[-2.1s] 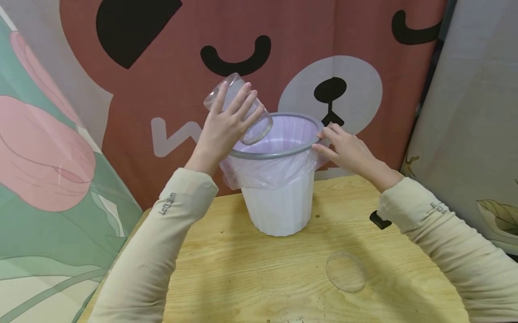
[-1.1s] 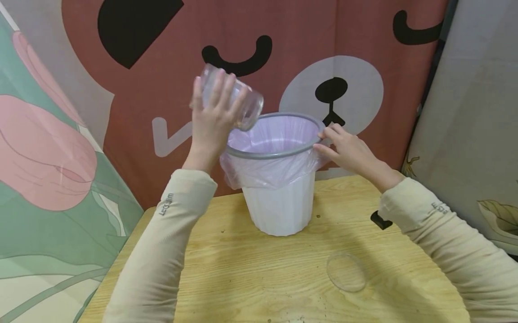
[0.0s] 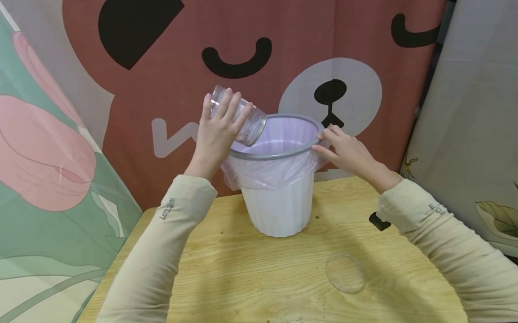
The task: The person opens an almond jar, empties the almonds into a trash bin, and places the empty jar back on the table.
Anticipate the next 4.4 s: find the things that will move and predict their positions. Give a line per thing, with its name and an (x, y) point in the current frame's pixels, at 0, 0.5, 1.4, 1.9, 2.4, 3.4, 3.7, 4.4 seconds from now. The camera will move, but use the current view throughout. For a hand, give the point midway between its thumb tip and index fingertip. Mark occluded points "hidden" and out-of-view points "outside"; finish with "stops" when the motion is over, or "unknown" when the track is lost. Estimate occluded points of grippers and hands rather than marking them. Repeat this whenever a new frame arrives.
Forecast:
clear plastic almond jar: (235, 116) (230, 119) (234, 115) (228, 113) (228, 119) (229, 125) (229, 127) (230, 130)
left hand: (240, 111) (234, 115) (232, 118) (228, 115) (230, 118) (231, 123) (232, 125) (233, 128)

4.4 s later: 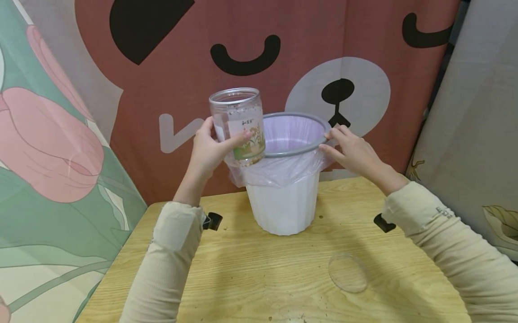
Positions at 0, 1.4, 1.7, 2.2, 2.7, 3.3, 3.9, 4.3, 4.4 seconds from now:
clear plastic almond jar: (239, 127) (243, 132) (240, 132) (240, 131) (238, 134) (243, 137) (247, 146) (250, 158) (251, 161)
left hand: (242, 126) (242, 130) (240, 129) (241, 128) (239, 130) (245, 135) (249, 144) (252, 158) (253, 160)

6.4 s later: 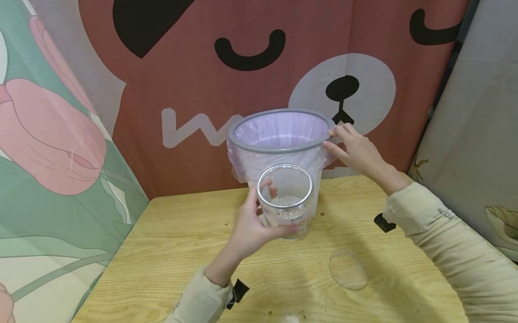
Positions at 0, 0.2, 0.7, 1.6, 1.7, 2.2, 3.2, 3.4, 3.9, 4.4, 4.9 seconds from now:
clear plastic almond jar: (286, 202) (288, 206) (294, 216) (297, 230) (298, 231) (298, 235) (297, 243) (297, 246) (298, 250) stops
left hand: (287, 203) (289, 208) (295, 217) (298, 230) (299, 231) (300, 235) (300, 245) (299, 247) (301, 253) stops

